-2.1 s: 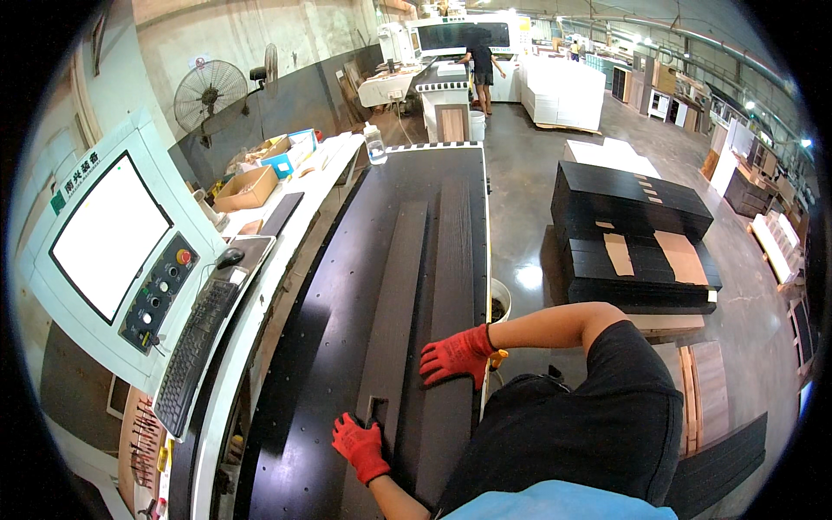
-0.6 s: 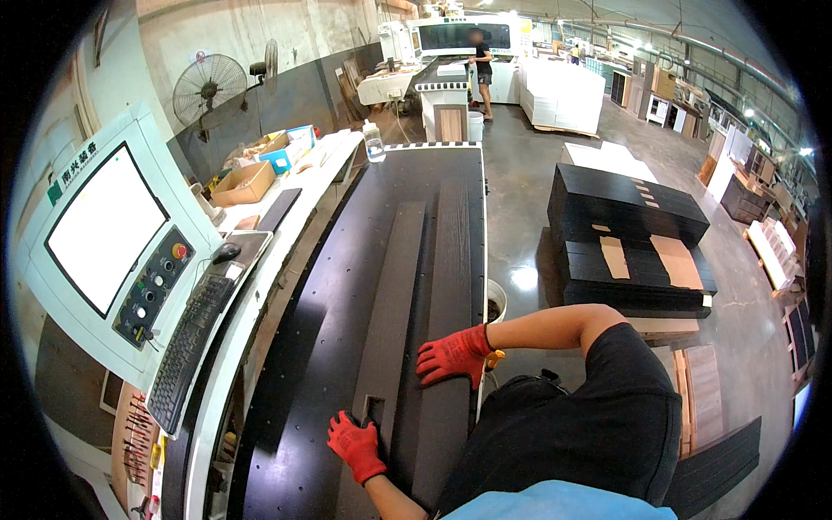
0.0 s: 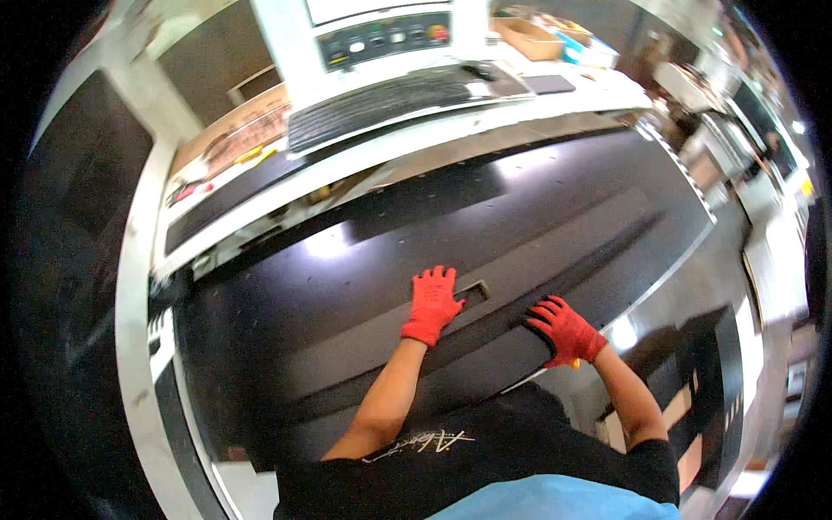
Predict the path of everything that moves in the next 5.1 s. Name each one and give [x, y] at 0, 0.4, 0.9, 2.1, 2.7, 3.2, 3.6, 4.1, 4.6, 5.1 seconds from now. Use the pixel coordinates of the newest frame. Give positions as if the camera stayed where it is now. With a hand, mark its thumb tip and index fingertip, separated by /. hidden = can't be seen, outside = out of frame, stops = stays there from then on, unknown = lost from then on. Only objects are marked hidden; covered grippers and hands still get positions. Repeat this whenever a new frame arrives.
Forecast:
long black panel with rectangular cutout: hidden hidden hidden [350, 198] [388, 203] [417, 283] stops
long black panel with pale rectangular outline: hidden hidden hidden hidden [373, 188] [375, 190] [373, 191] [397, 214] [378, 208] [354, 196]
long plain black panel: [494, 360] [494, 360] [494, 360] [494, 360] [494, 357] [412, 247] [394, 224] [411, 238] [386, 226] [362, 211]
left hand: [462, 302]/[450, 273] [461, 301]/[449, 271] [458, 299]/[445, 268] [422, 239]/[401, 208] [404, 209]/[377, 185] [370, 227]/[355, 189] [360, 221]/[351, 182] [387, 248]/[374, 201] [343, 241]/[306, 219] [277, 238]/[253, 262]
right hand: [545, 366]/[527, 320] [525, 381]/[499, 333] [510, 383]/[488, 341] [558, 358]/[546, 313] [558, 356]/[548, 318] [480, 252]/[464, 207] [425, 227]/[418, 192] [491, 204]/[467, 160] [471, 202]/[465, 179] [448, 181]/[446, 163]

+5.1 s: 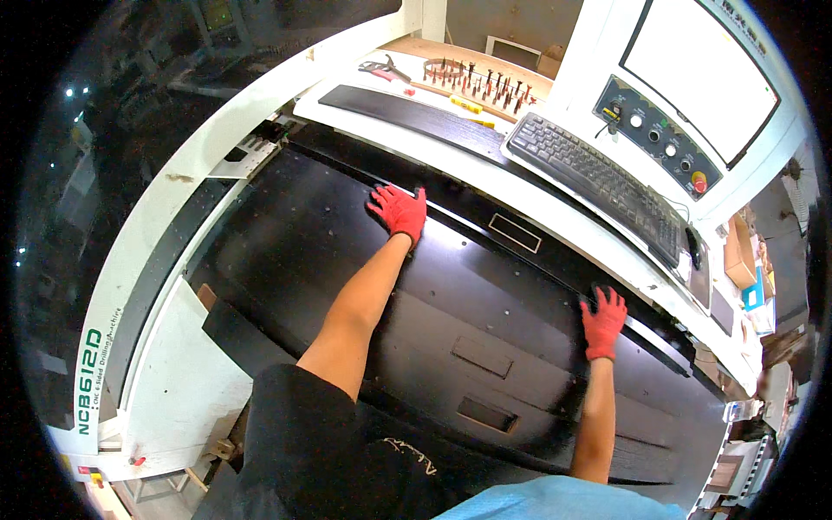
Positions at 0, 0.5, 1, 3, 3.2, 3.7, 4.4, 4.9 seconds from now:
long black panel with pale rectangular outline: [515, 233] [511, 232] [487, 218] [427, 191] [411, 203] [400, 191] [409, 181] [409, 183]
long plain black panel: [507, 250] [502, 247] [479, 233] [394, 201] [390, 198] [381, 193] [368, 185] [365, 185]
left hand: [422, 190]/[384, 184] [412, 185]/[377, 179] [393, 176]/[359, 171] [357, 152]/[321, 152] [373, 163]/[339, 153] [368, 170]/[331, 149] [362, 175]/[326, 152] [363, 174]/[328, 150]
right hand: [588, 304]/[602, 290] [685, 362]/[692, 368] [677, 348]/[685, 352] [453, 225]/[475, 221] [461, 228]/[495, 226] [480, 223]/[509, 222] [465, 227]/[485, 228] [465, 227]/[485, 230]

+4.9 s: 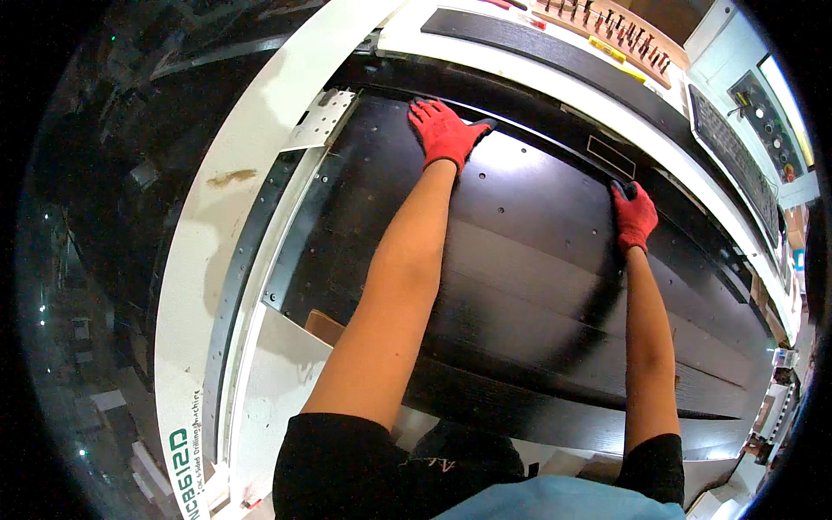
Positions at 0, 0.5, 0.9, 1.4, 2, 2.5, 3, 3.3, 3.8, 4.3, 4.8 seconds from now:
long black panel with rectangular cutout: [621, 328] [621, 328] [621, 328] [621, 328] [621, 328] [621, 328] [621, 328] [621, 328] [641, 296] [653, 308] [664, 298]
long black panel with pale rectangular outline: [611, 157] [622, 160] [476, 109] stops
long plain black panel: [601, 173] [629, 181] [679, 215] [679, 215] hidden hidden hidden hidden hidden hidden hidden
small black rectangular offcut: [660, 329] [660, 329] [660, 329] [660, 329] [660, 329] [647, 332] [686, 396] [608, 487] hidden hidden hidden
yellow air blow gun: hidden hidden hidden hidden hidden [632, 453] [632, 453] [632, 453] [632, 453] [633, 451] [679, 496]
left hand: [486, 124]/[427, 97] [484, 127]/[427, 101] [567, 218]/[533, 170] [559, 220]/[537, 168] [573, 216]/[547, 169] [574, 218]/[551, 177] [572, 212]/[553, 174] [567, 208]/[550, 171] [613, 248]/[608, 215] [642, 282]/[656, 259] [623, 293]/[653, 291]
right hand: [612, 185]/[627, 187] [608, 188]/[624, 188] [589, 181]/[600, 180] [624, 296]/[630, 267] [667, 379]/[680, 362] [631, 321]/[656, 310] [692, 395]/[702, 379] [623, 487]/[626, 480] [637, 462]/[639, 457] [619, 434]/[619, 431] [665, 483]/[666, 474]

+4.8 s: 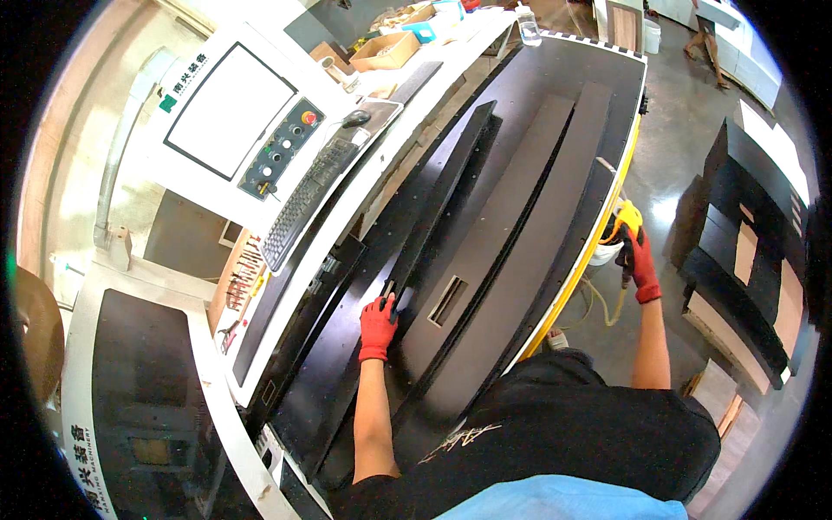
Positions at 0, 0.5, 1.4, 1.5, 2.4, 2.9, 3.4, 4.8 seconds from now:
long black panel with rectangular cutout: [397, 283] [400, 283] [437, 307] [443, 297] stops
yellow air blow gun: [628, 218] [549, 241] [640, 233] [640, 243] [616, 264] [584, 273] stops
left hand: [395, 316]/[394, 292] [395, 311]/[392, 288] [435, 296]/[420, 282] [450, 307]/[425, 279] [430, 353]/[399, 306] [399, 424]/[365, 372] [398, 424]/[372, 375] [407, 410]/[379, 364]
right hand: [623, 233]/[619, 227] [558, 262]/[562, 238] [644, 241]/[642, 243] [646, 251]/[644, 246] [610, 271]/[614, 264] [575, 236]/[571, 207] [486, 292]/[442, 269] [491, 285]/[457, 278]

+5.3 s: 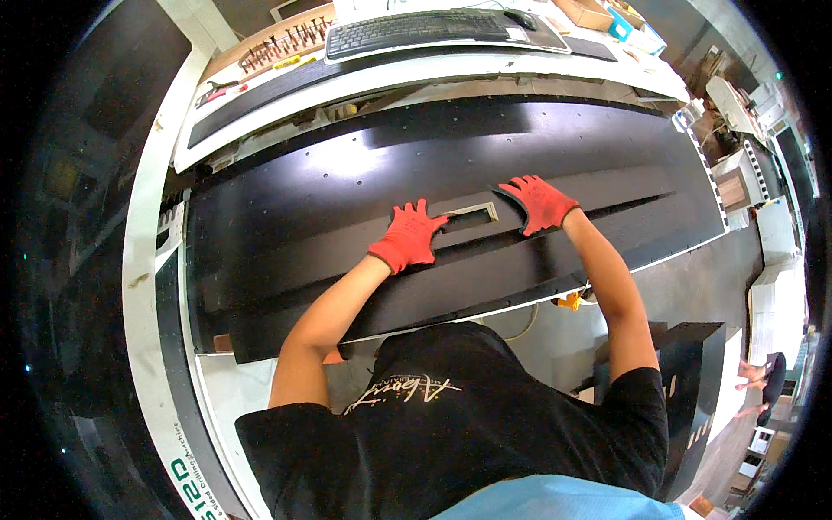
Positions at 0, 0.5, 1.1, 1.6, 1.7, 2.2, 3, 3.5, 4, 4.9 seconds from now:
long black panel with rectangular cutout: [467, 217] [465, 213] [464, 216] [464, 216] [464, 216] [464, 216] [464, 227] [466, 224] [468, 220] [485, 213]
stack of long plain black panels: [474, 279] [474, 279] [457, 287] [460, 275] [459, 276] [473, 288] [465, 289] [465, 289] [465, 289] [441, 288]
left hand: [433, 261]/[444, 219] [431, 256]/[442, 216] [400, 333]/[400, 286] [387, 331]/[383, 272] [379, 336]/[383, 276] [376, 344]/[378, 284] [330, 285]/[348, 220] [333, 276]/[351, 213] [336, 278]/[346, 216] [339, 335]/[348, 280]
right hand: [526, 235]/[500, 183] [524, 231]/[499, 181] [561, 282]/[550, 237] [561, 273]/[548, 229] [566, 282]/[549, 231] [553, 278]/[539, 231] [505, 201]/[516, 189] [535, 244]/[522, 192] [539, 239]/[522, 189] [544, 293]/[530, 246]

